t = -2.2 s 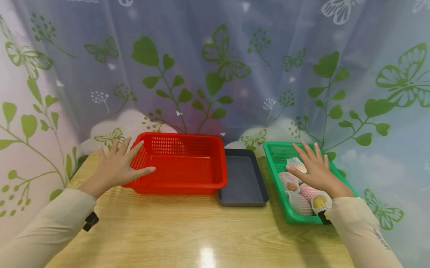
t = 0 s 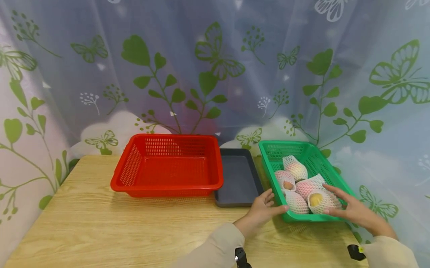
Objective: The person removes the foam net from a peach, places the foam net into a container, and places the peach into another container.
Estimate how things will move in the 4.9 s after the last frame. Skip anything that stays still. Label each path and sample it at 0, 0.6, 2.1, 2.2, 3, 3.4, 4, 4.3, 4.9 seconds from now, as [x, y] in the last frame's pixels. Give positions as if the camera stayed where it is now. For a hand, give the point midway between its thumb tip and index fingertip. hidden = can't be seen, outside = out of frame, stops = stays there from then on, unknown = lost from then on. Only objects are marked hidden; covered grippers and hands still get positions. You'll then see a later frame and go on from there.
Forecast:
yellow peach: [320, 201] [320, 201] [321, 202] [321, 202] [311, 187] [285, 186] [256, 202] [243, 212] [235, 215]
white foam net: [324, 202] [324, 202] [323, 202] [323, 202] [313, 187] [287, 186] [258, 202] [245, 212] [236, 215]
left hand: [275, 193] [281, 199] [282, 202] [282, 202] [266, 190] [251, 181] [234, 192] [234, 203] [232, 205]
right hand: [319, 192] [315, 193] [313, 192] [314, 192] [304, 180] [280, 179] [252, 195] [240, 206] [233, 208]

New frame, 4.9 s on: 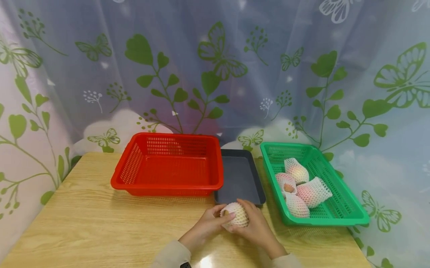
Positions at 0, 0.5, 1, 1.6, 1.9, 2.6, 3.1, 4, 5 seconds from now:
left hand: [232, 206] [229, 208] [228, 208] [226, 204] [227, 200] [204, 185] [189, 186] [213, 193] [230, 208]
right hand: [233, 210] [236, 212] [236, 211] [239, 210] [243, 202] [273, 189] [283, 190] [265, 192] [239, 212]

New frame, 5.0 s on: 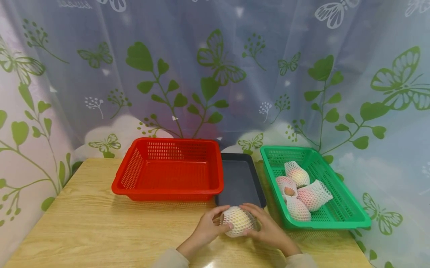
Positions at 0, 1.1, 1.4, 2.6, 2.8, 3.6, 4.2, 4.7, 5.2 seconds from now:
yellow peach: [236, 221] [237, 220] [237, 221] [237, 215] [237, 215] [235, 214] [232, 214] [229, 211] [221, 205]
white foam net: [237, 221] [238, 220] [238, 221] [238, 215] [238, 215] [237, 215] [238, 215] [241, 212] [245, 207]
left hand: [230, 211] [233, 212] [233, 212] [220, 206] [222, 207] [225, 210] [225, 210] [225, 206] [219, 200]
right hand: [240, 215] [237, 213] [237, 214] [240, 208] [240, 208] [240, 206] [242, 208] [244, 207] [250, 200]

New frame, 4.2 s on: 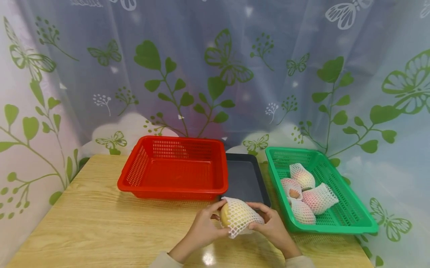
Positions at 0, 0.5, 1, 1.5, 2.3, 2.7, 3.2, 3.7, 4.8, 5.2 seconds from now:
yellow peach: [236, 214] [233, 212] [226, 205] [205, 189] [168, 170] [167, 172] [168, 174] [168, 177] [168, 179] [162, 181]
white foam net: [243, 216] [245, 213] [249, 208] [250, 202] [245, 195] [240, 196] stops
left hand: [229, 211] [229, 207] [223, 200] [201, 184] [168, 165] [169, 166] [169, 170] [168, 171] [171, 172] [172, 168]
right hand: [246, 209] [248, 208] [254, 201] [257, 193] [251, 185] [246, 186] [244, 188] [243, 189] [243, 187] [243, 184]

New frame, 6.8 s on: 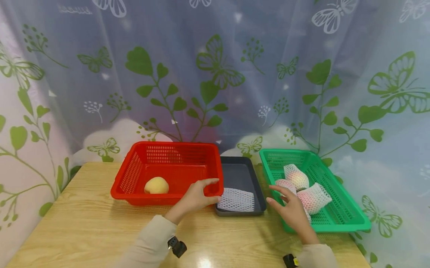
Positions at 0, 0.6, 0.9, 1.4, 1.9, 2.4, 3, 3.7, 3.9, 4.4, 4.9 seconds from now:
pink peach in foam net: [303, 213] [303, 213] [303, 213] [303, 213] [303, 213] [296, 209] [296, 209] [296, 209] [297, 208] [300, 204] [293, 197]
left hand: [220, 186] [244, 195] [257, 201] [271, 209] [281, 211] [282, 211] [283, 212] [283, 211] [283, 212] [280, 210] [263, 200]
right hand: [265, 190] [287, 193] [291, 194] [295, 198] [292, 202] [288, 202] [287, 203] [287, 202] [288, 202] [294, 196] [287, 189]

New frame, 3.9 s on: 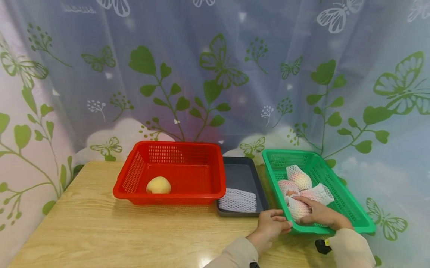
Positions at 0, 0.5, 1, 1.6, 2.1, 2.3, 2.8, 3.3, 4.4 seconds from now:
pink peach in foam net: [300, 210] [303, 206] [296, 199] [268, 203] [247, 216] [240, 223] [236, 225] stops
left hand: [285, 213] [283, 212] [265, 201] [246, 200] [239, 213] [236, 218] [233, 221] [229, 220] [221, 216]
right hand: [290, 203] [296, 197] [290, 190] [263, 196] [244, 211] [240, 217] [236, 220] stops

